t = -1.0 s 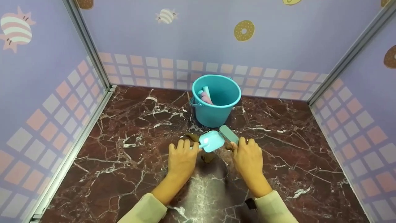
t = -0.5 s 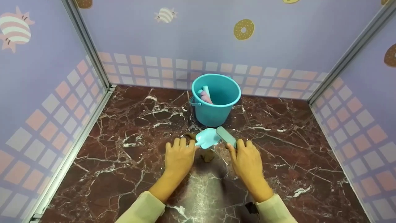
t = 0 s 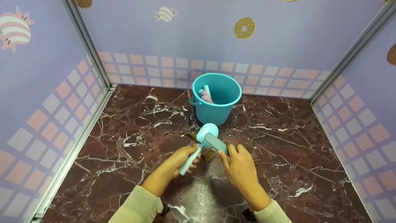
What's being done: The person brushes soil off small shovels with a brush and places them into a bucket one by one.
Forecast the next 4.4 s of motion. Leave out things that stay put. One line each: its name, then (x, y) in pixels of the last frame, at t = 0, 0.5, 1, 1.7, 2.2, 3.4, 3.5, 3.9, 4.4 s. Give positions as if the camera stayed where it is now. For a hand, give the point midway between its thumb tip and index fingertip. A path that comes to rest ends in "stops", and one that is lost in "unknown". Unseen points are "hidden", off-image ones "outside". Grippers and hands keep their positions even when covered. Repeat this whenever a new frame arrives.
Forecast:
light blue small shovel: (200, 147) (201, 152) (198, 155) (202, 153) (202, 157) (205, 154) (205, 154) (202, 148) (208, 118)
gray-green brush: (218, 144) (208, 147) (219, 135) (225, 133) (219, 137) (233, 131) (232, 131) (236, 132) (235, 138)
left hand: (197, 148) (198, 152) (196, 154) (198, 153) (201, 155) (200, 155) (200, 155) (198, 150) (197, 121)
right hand: (222, 152) (213, 153) (221, 143) (227, 141) (222, 144) (235, 137) (235, 138) (238, 139) (238, 144)

